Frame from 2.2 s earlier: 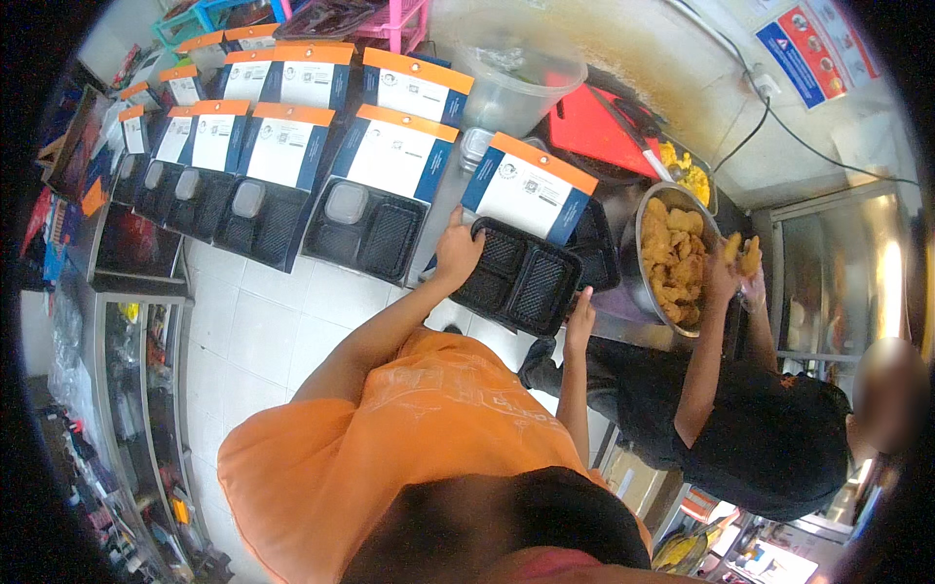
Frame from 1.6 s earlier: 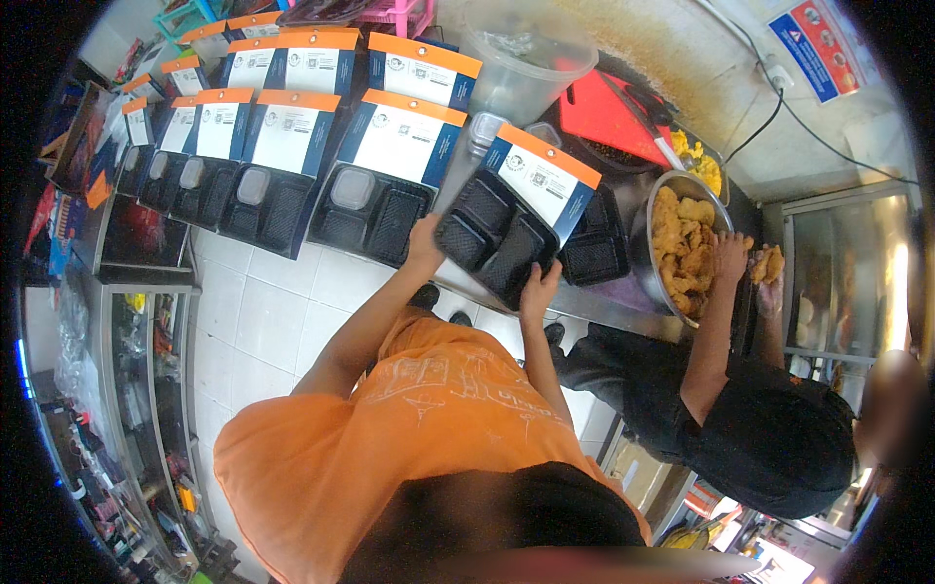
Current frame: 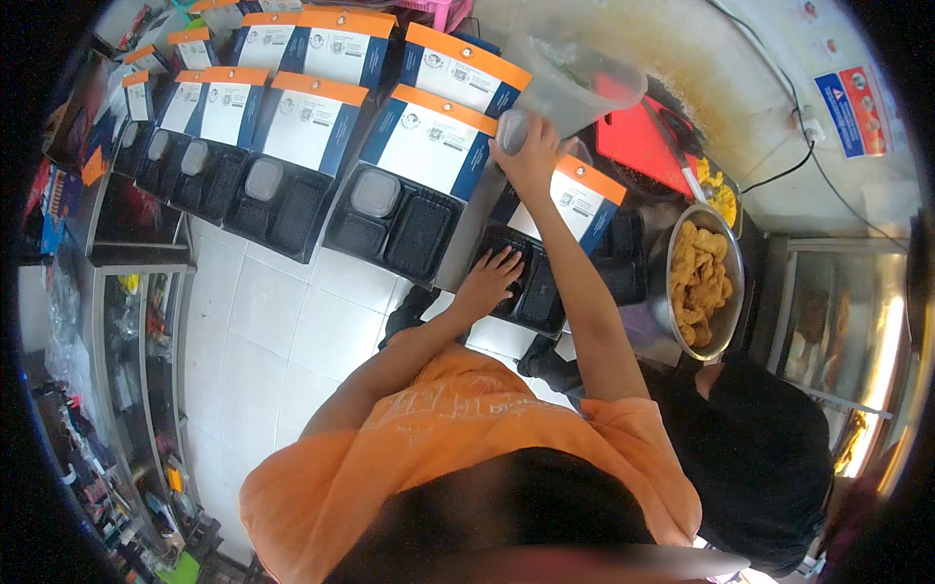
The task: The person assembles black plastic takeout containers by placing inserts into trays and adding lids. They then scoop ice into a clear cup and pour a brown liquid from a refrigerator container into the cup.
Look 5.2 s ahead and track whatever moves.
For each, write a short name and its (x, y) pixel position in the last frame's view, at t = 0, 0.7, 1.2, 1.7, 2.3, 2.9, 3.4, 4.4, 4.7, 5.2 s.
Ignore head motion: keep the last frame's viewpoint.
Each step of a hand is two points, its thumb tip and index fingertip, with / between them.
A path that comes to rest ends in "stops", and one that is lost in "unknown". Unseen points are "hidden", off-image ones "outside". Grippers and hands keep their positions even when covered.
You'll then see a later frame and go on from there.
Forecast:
orange and navy cardboard meal box: (567, 216) (561, 203) (561, 203) (551, 202) (548, 218) (572, 225) (570, 223) (566, 216) (554, 176) (559, 129)
black compartment tray: (523, 280) (527, 276) (527, 271) (526, 272) (529, 277) (521, 295) (518, 295) (521, 286) (517, 249) (536, 177)
small lidded sauce cup: (513, 131) (529, 237) (499, 239) (504, 244) (505, 248) (509, 261) (505, 262) (504, 255) (499, 216) (517, 149)
small lidded sauce cup: hidden (510, 146) (510, 146) (510, 146) (513, 155) (592, 144) (646, 135) stops
small lidded sauce cup: (574, 148) (574, 148) (574, 148) (574, 148) (574, 148) (574, 148) (574, 152) (663, 132) stops
left hand: (511, 296)/(521, 266) (512, 289)/(520, 260) (480, 291)/(488, 277) (497, 272)/(513, 242) (491, 274)/(511, 248) (488, 286)/(515, 264) (482, 289)/(509, 267) (480, 283)/(508, 259) (480, 242)/(504, 221) (498, 172)/(522, 145)
right hand: (492, 144)/(534, 111) (501, 246)/(557, 206) (485, 244)/(521, 220) (593, 154)/(593, 158) (511, 183)/(501, 147) (574, 159)/(593, 127) (582, 179)/(575, 143) (649, 140)/(686, 137) (591, 175)/(598, 153) (598, 210)/(604, 203)

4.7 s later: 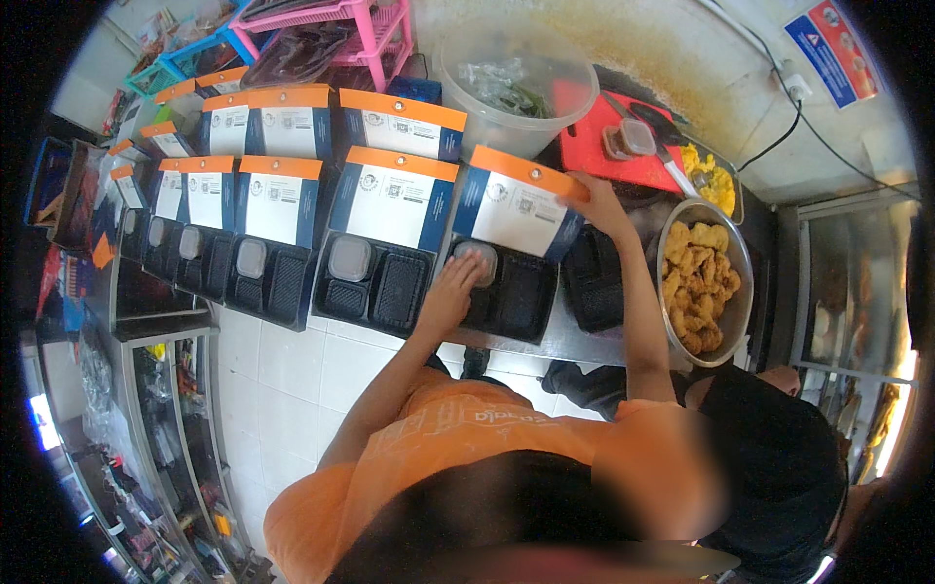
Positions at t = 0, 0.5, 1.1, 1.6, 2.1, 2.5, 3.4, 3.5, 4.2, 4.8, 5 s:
orange and navy cardboard meal box: (514, 219) (518, 162) stops
black compartment tray: (500, 292) (510, 212) stops
small lidded sauce cup: (475, 263) (484, 188) stops
black compartment tray: (595, 280) (608, 276) (607, 276) (575, 276) (229, 398) (166, 428) (137, 390) (131, 386) (107, 411) (109, 456) (139, 452)
orange and navy cardboard meal box: hidden hidden hidden hidden hidden hidden (118, 219) (117, 220) (72, 268) (103, 300) (121, 312)
left hand: (464, 289)/(483, 264) (473, 214)/(491, 182) (558, 308)/(577, 276) (514, 267)/(544, 270) (215, 404)/(220, 396) (183, 441)/(189, 441) (142, 421)/(140, 424) (134, 410)/(133, 413) (116, 410)/(115, 417) (120, 418)/(119, 420) (124, 395)/(121, 391)
right hand: (564, 200)/(568, 175) (577, 236)/(583, 228) (586, 269)/(585, 266) (594, 295)/(592, 293) (269, 419)/(262, 404) (182, 382)/(177, 375) (125, 231)/(121, 214) (125, 229)/(121, 214) (89, 283)/(93, 272) (130, 338)/(134, 325) (150, 352)/(155, 344)

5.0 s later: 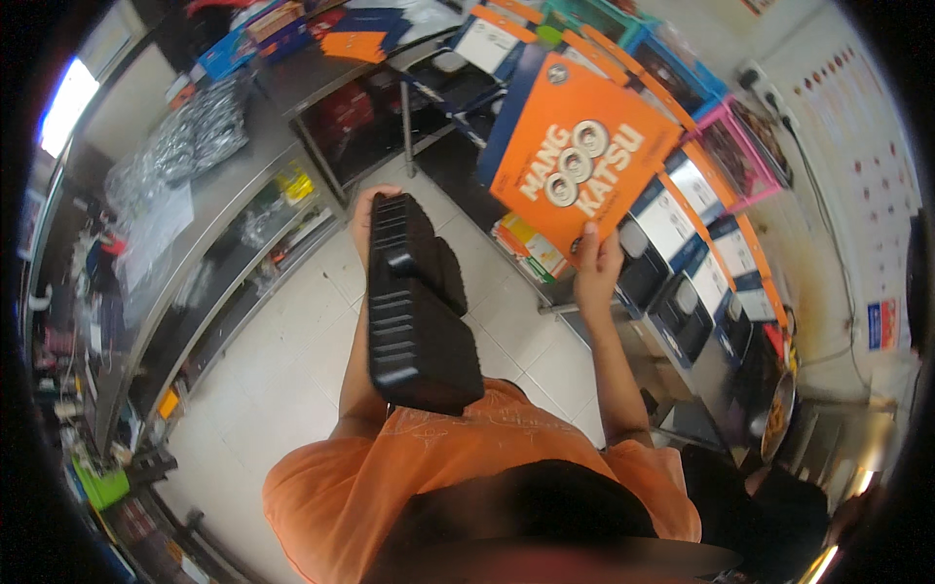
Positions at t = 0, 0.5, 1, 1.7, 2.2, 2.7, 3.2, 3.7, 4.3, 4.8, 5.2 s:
black compartment tray: (419, 307) (575, 454) (618, 495) (690, 393) (686, 395) (687, 414) (700, 397) (746, 376) (717, 370) (710, 375) (706, 371)
orange and navy cardboard meal box: (580, 153) (654, 380) (715, 434) (757, 424) (746, 363) (749, 339) (747, 291) (756, 309) (739, 337) (728, 341) (726, 337)
left hand: (391, 201)/(393, 191) (607, 364)/(617, 376) (682, 455)/(661, 462) (721, 374)/(707, 383) (716, 331)/(707, 332) (726, 362)/(702, 357) (722, 326)/(712, 314) (740, 298)/(729, 287) (696, 335)/(691, 335) (696, 337)/(688, 334) (692, 342)/(697, 330)
right hand: (591, 226)/(582, 222) (628, 423)/(651, 399) (650, 470)/(679, 457) (757, 466)/(758, 445) (758, 402)/(754, 398) (735, 388)/(757, 374) (740, 410)/(759, 393) (739, 394)/(740, 387) (723, 381)/(726, 381) (711, 386)/(723, 377) (704, 380)/(710, 360)

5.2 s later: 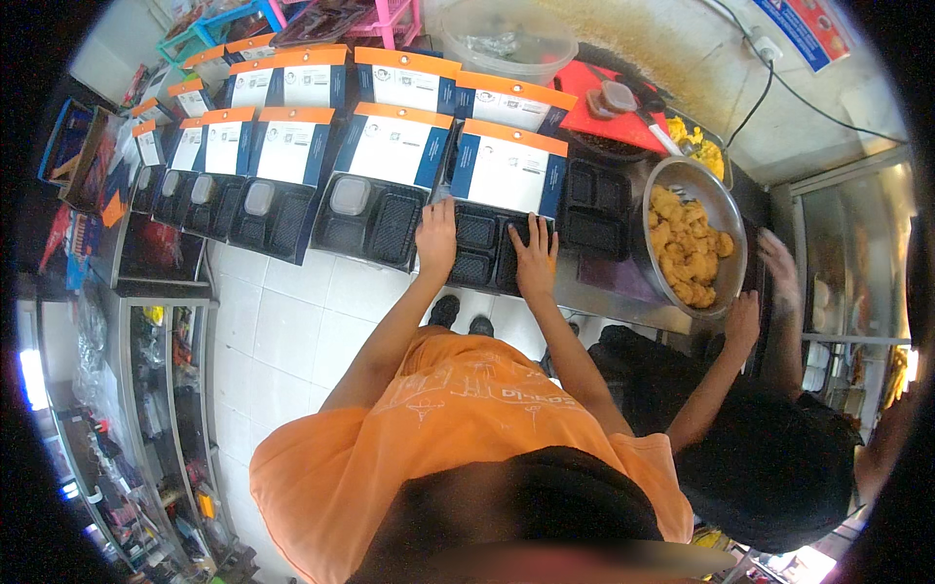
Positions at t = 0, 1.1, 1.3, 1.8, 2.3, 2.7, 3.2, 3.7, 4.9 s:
small lidded sauce cup: (618, 96) (560, 162) (469, 211) stops
black compartment tray: (489, 248) (470, 239) stops
orange and navy cardboard meal box: (505, 182) (515, 165) stops
black compartment tray: (596, 210) (596, 210) (596, 210) (596, 210) (597, 209) (616, 213) (520, 209) (212, 317) (97, 238)
left hand: (450, 223)/(449, 204) (479, 261)/(479, 230) (467, 264)/(470, 240) (469, 257)/(474, 224) (465, 256)/(473, 219) (493, 245)/(490, 207) (559, 283)/(559, 212) (309, 324)/(240, 268) (141, 354)/(141, 351)
right hand: (528, 251)/(513, 223) (542, 176)/(567, 148) (469, 235)/(470, 193) (481, 236)/(480, 201) (567, 257)/(570, 249) (625, 227)/(623, 227) (575, 243)/(542, 239) (285, 301)/(276, 290) (105, 195)/(108, 198)

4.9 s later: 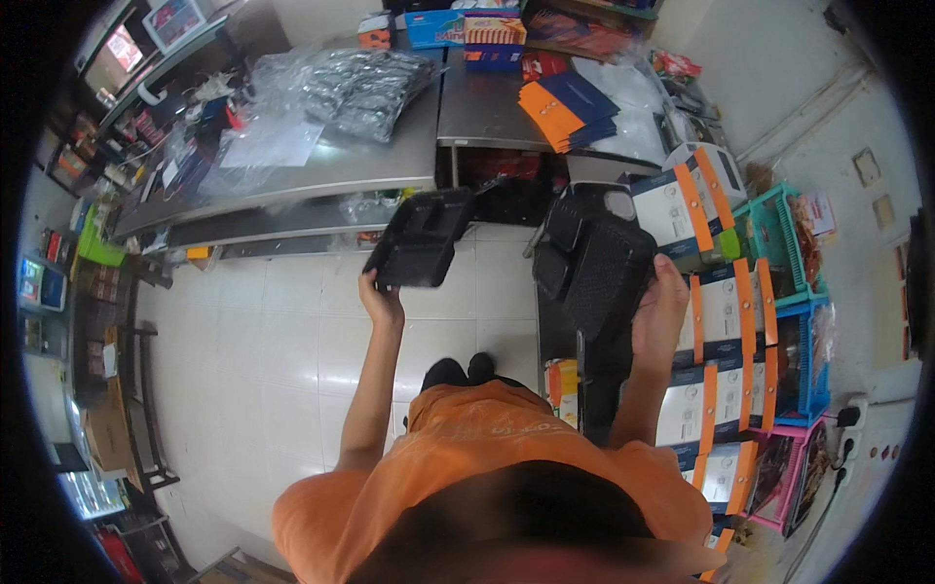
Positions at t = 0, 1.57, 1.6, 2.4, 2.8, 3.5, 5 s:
black compartment tray: (596, 267) (449, 317) (445, 342) outside outside outside outside
black compartment tray: (419, 238) (491, 70) (491, 70) hidden hidden hidden hidden
orange and navy cardboard meal box: (570, 109) (626, 240) (620, 293) outside outside outside outside
left hand: (371, 270)/(372, 259) (606, 166)/(608, 175) (601, 232)/(599, 239) outside outside outside outside
right hand: (661, 260)/(650, 255) (472, 394)/(500, 419) (460, 400)/(494, 435) outside outside outside outside

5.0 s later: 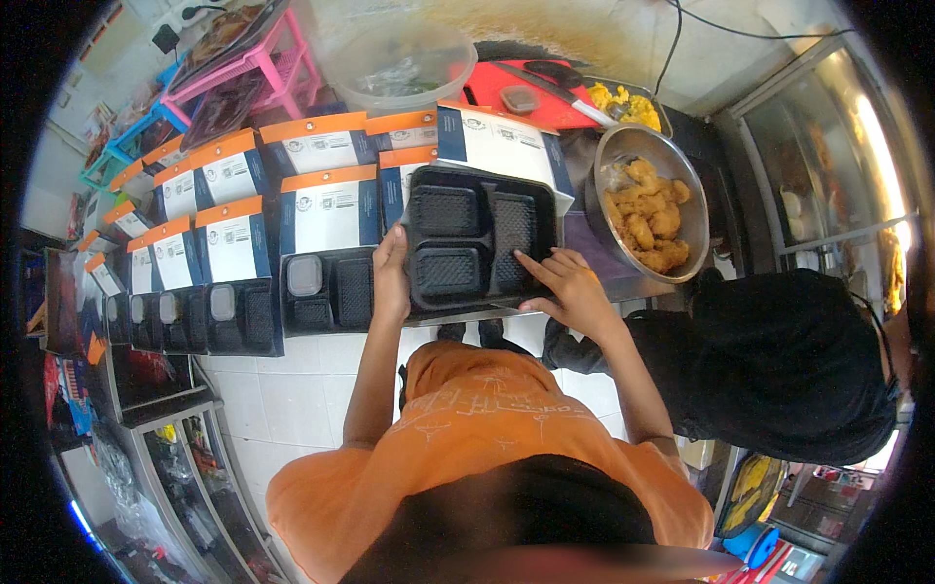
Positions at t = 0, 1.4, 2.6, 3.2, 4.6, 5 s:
black compartment tray: (481, 238) (484, 239) (495, 232) (481, 238) (415, 233) (356, 256)
orange and navy cardboard meal box: (500, 164) (475, 146) (489, 144) (471, 152) (354, 157) (271, 192)
left hand: (398, 228)/(415, 220) (426, 243)/(410, 234) (404, 231)/(414, 228) (397, 236)/(401, 246) (373, 268)/(334, 258) (322, 296)/(286, 292)
right hand: (525, 303)/(520, 255) (571, 230)/(558, 219) (567, 244)/(572, 206) (567, 285)/(567, 222) (510, 225)/(488, 198) (506, 98)/(518, 87)

